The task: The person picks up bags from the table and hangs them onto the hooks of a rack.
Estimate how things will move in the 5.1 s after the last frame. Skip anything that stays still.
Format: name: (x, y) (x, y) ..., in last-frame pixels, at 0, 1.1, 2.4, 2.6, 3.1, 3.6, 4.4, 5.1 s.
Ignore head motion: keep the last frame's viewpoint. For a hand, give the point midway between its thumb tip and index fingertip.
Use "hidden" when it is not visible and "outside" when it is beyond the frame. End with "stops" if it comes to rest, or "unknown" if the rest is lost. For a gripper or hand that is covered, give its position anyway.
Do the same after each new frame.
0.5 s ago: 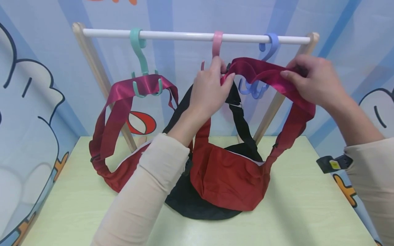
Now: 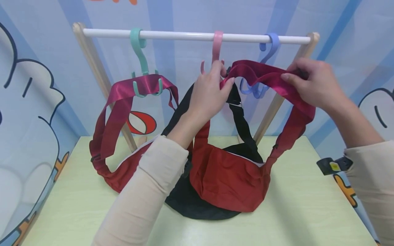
red shoulder bag with satin strap: (229, 177) (229, 180) (230, 184) (230, 184) (230, 184) (230, 184) (229, 185) (226, 186)
left hand: (227, 81) (225, 81) (227, 91) (226, 93) (226, 98) (227, 102) (224, 106) (218, 109)
right hand: (277, 79) (277, 85) (278, 95) (278, 95) (278, 96) (277, 97) (278, 97) (282, 93)

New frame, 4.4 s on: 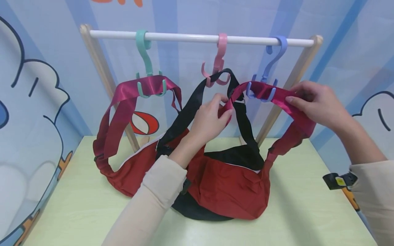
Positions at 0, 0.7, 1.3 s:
left hand: (227, 108) (221, 110) (216, 113)

